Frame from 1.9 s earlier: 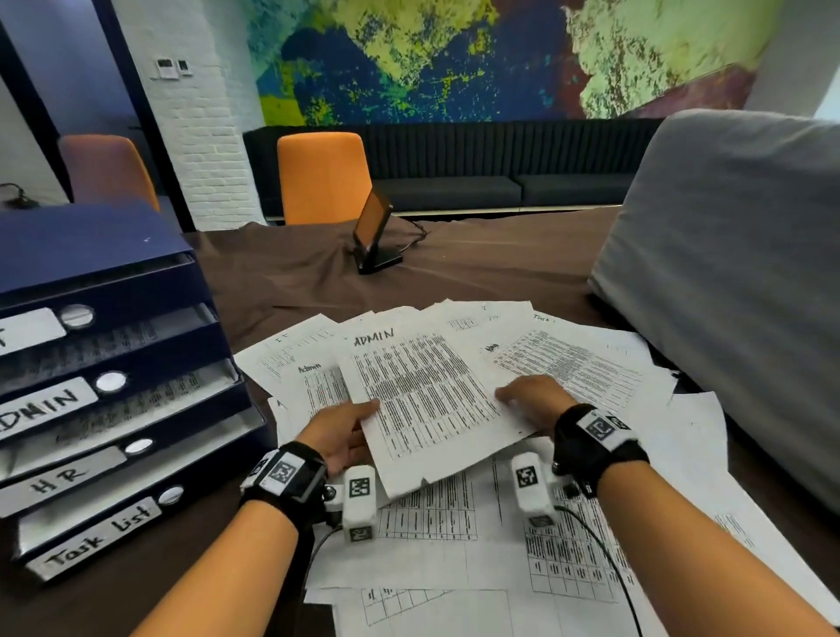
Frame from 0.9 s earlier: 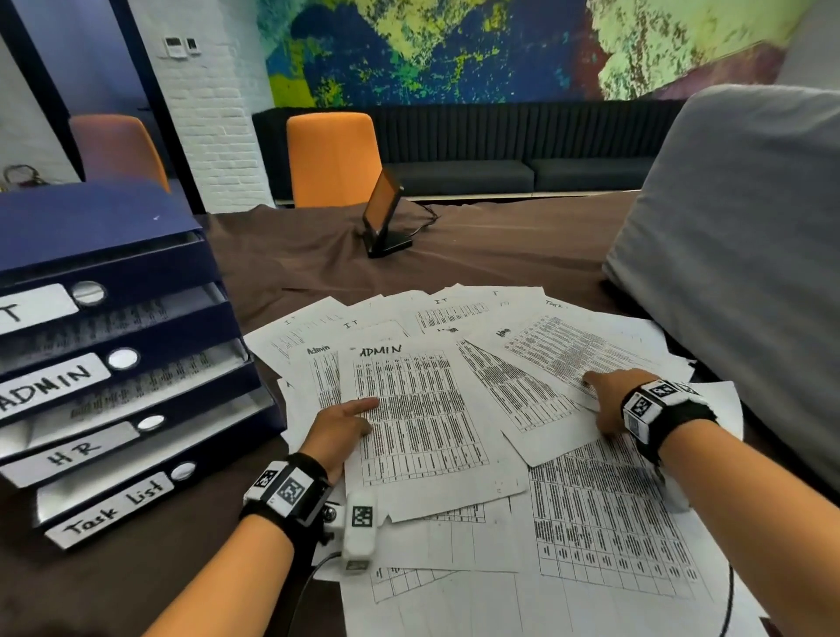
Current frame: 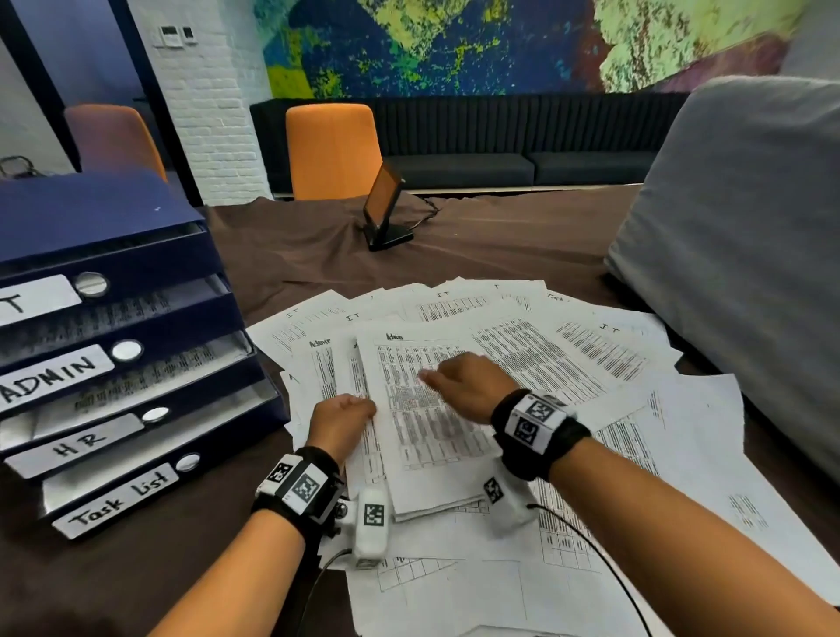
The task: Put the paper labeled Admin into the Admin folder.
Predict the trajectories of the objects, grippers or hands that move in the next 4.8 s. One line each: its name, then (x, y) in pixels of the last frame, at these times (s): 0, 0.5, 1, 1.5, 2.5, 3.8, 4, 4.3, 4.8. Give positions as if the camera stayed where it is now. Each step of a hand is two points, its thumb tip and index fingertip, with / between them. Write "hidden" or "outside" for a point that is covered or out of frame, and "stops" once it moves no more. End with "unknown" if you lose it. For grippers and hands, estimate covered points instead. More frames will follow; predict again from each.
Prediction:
stack of papers labeled Admin: (423, 423) (419, 406) (392, 406) (396, 405) (405, 406) (241, 362) (246, 372) (275, 378) (337, 405)
printed sheet labeled Admin: (532, 361) (532, 361) (532, 361) (491, 370) (386, 413) hidden hidden hidden hidden
printed sheet labeled Admin: (327, 372) (327, 372) (327, 372) (327, 372) (327, 372) (327, 372) (349, 402) (408, 369) (430, 300)
left hand: (373, 408)/(373, 415) (384, 396)/(373, 408) (350, 409)/(351, 390) (342, 416)/(354, 388) (359, 397)/(319, 366) (187, 381)/(195, 363) (180, 393)/(189, 391) (206, 392)/(218, 371) (276, 410)/(291, 402)
right hand: (422, 370)/(449, 401) (486, 427)/(497, 389) (501, 433)/(510, 379) (516, 434)/(519, 417) (435, 389)/(445, 378) (420, 423)/(454, 383) (433, 407)/(449, 395) (502, 352)/(505, 353) (514, 317)/(512, 306)

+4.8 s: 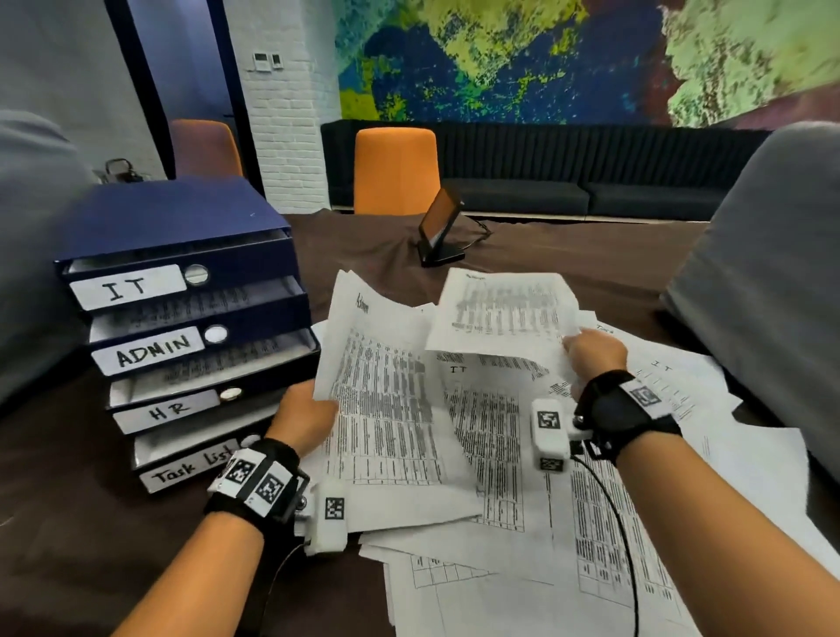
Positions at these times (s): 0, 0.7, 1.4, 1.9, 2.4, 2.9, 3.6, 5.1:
stack of papers labeled Admin: (387, 407) (475, 415) (515, 342) (505, 352) (504, 361) (507, 363) (507, 356) (348, 318)
printed sheet labeled Admin: (505, 315) (480, 412) hidden hidden hidden hidden hidden hidden
left hand: (333, 404)/(346, 398) (437, 436)/(437, 421) (463, 346)/(459, 342) (450, 338)/(447, 315) (467, 344)/(453, 325) (450, 317)/(443, 304) (448, 369)/(456, 353) (227, 334)/(238, 304)
right hand: (565, 343)/(563, 333) (544, 446)/(543, 438) (584, 388)/(572, 368) (608, 384)/(592, 369) (583, 388)/(577, 360) (600, 375)/(585, 359) (580, 408)/(563, 393) (434, 309)/(420, 303)

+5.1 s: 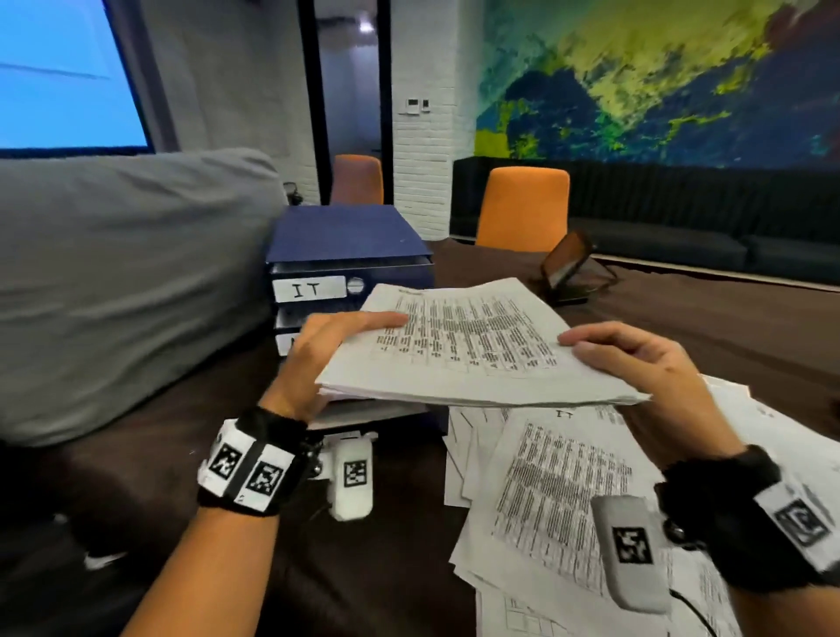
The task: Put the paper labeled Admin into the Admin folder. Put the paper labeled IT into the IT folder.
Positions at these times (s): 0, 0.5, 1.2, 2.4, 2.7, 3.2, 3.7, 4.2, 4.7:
stack of papers labeled Admin: (472, 344) (373, 339) (367, 310) stops
stack of papers labeled IT: hidden hidden hidden (793, 616) (793, 616) (793, 616) (795, 623) (767, 484) (604, 440)
left hand: (387, 340)/(399, 317) (275, 317)/(302, 314) (260, 313)/(258, 317) (541, 436)/(537, 429) (623, 481)/(625, 472) (654, 517)/(637, 501) (650, 517)/(630, 501) (661, 505)/(613, 466) (536, 432)/(524, 435)
right hand: (574, 351)/(561, 342) (461, 331)/(447, 335) (425, 339)/(427, 345) (605, 421)/(603, 431) (764, 488)/(775, 509) (822, 600)/outside outside (771, 416)/(783, 426) (656, 431)/(659, 451)

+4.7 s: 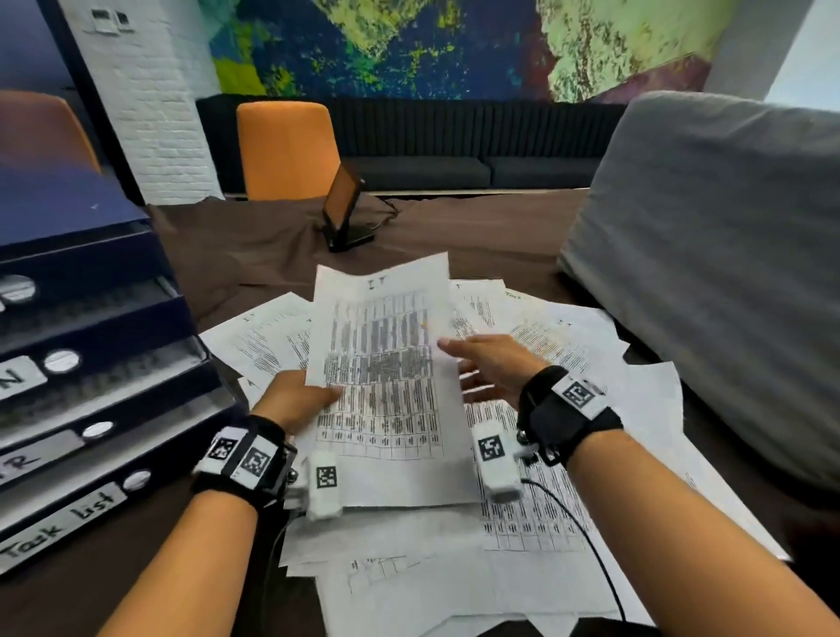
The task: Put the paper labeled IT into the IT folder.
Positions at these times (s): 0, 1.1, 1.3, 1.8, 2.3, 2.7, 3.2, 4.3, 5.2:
stack of papers labeled IT: (385, 378) (368, 397) (371, 330) (392, 217) (465, 315) (520, 449) (518, 413) (394, 318) (288, 354)
printed sheet labeled IT: hidden (417, 488) (417, 488) (417, 488) (417, 488) (417, 488) (417, 488) (417, 488) (386, 496)
left hand: (342, 386)/(332, 394) (332, 397)/(324, 398) (334, 340)/(319, 332) (349, 262)/(334, 244) (398, 307)/(401, 312) (451, 426)/(443, 426) (439, 413)/(423, 410) (341, 339)/(340, 340) (240, 371)/(233, 366)
right hand: (438, 346)/(446, 361) (428, 385)/(422, 382) (439, 339)/(431, 328) (467, 272)/(462, 253) (523, 309)/(523, 301) (554, 407)/(559, 414) (545, 384)/(536, 367) (453, 335)/(441, 326) (434, 429)/(445, 419)

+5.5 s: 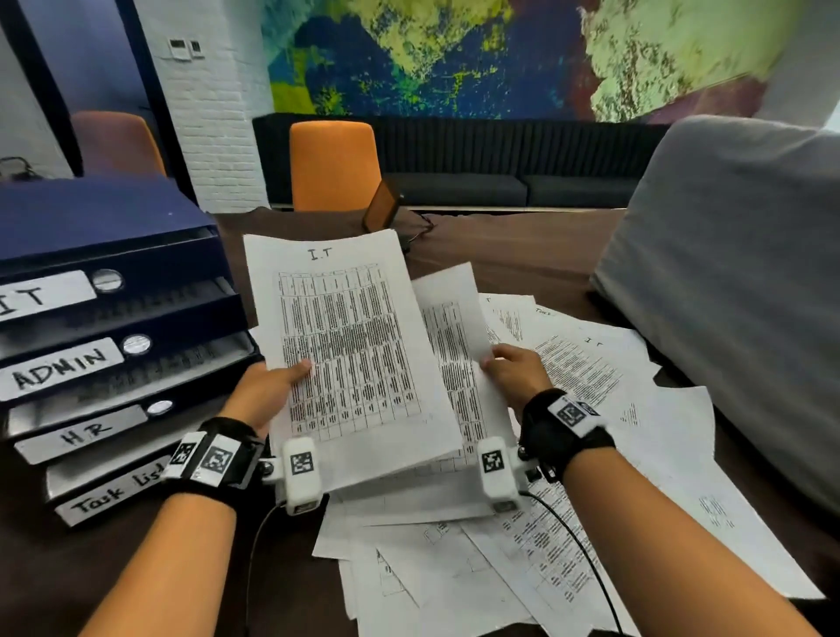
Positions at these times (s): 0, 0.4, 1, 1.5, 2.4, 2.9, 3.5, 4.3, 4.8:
stack of papers labeled IT: (348, 352) (343, 379) (349, 414) (415, 429) (421, 432) (419, 437) (403, 439) (399, 412) (382, 417)
printed sheet labeled IT: (453, 387) (484, 345) (431, 376) (420, 421) hidden hidden hidden hidden hidden
printed sheet labeled IT: (575, 368) (575, 368) (575, 368) (575, 368) (536, 373) (538, 318) (469, 397) hidden hidden
printed sheet labeled IT: (462, 331) (462, 331) (462, 331) (462, 331) (462, 331) (462, 331) (462, 331) (462, 331) (442, 332)
left hand: (307, 363)/(305, 362) (302, 387)/(299, 384) (348, 374)/(343, 392) (375, 406)/(366, 417) (368, 425)/(365, 425) (369, 421)/(357, 424) (361, 409)/(357, 423) (354, 403)/(351, 398) (342, 414)/(341, 409)
right hand: (478, 360)/(472, 364) (542, 329)/(530, 330) (502, 358)/(490, 357) (476, 368)/(472, 377) (564, 413)/(578, 406) (575, 313)/(589, 291) (531, 399)/(537, 398) (511, 369)/(532, 375) (524, 360)/(532, 367)

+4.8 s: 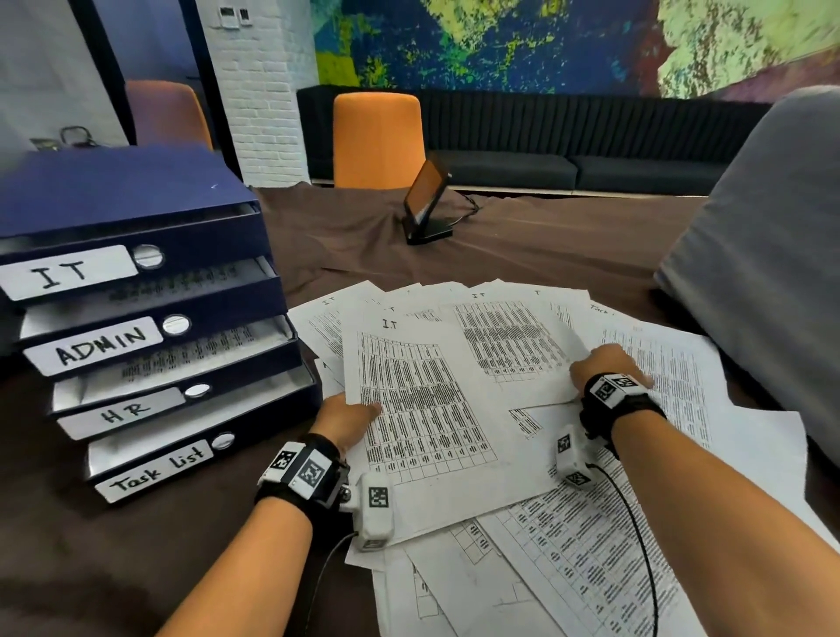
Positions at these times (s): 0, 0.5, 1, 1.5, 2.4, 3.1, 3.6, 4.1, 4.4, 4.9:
stack of papers labeled IT: (420, 414) (433, 414) (423, 390) (517, 193) (514, 311) (395, 371) (409, 387) (424, 397) (422, 396) (311, 261)
printed sheet labeled IT: (509, 341) (530, 327) (420, 406) hidden hidden hidden hidden hidden hidden hidden
left hand: (378, 408)/(377, 402) (380, 403)/(380, 411) (386, 385)/(386, 378) (441, 220)/(435, 208) (473, 331)/(469, 334) (352, 393)/(350, 393) (371, 398)/(376, 390) (385, 411)/(380, 409) (383, 408)/(378, 405) (301, 316)/(304, 326)
right hand: (580, 365)/(588, 372) (615, 344)/(618, 335) (509, 430)/(525, 426) (584, 259)/(580, 228) (572, 342)/(579, 312) (558, 378)/(567, 392) (585, 409)/(591, 386) (591, 427)/(606, 398) (600, 413)/(621, 401) (585, 392)/(597, 384)

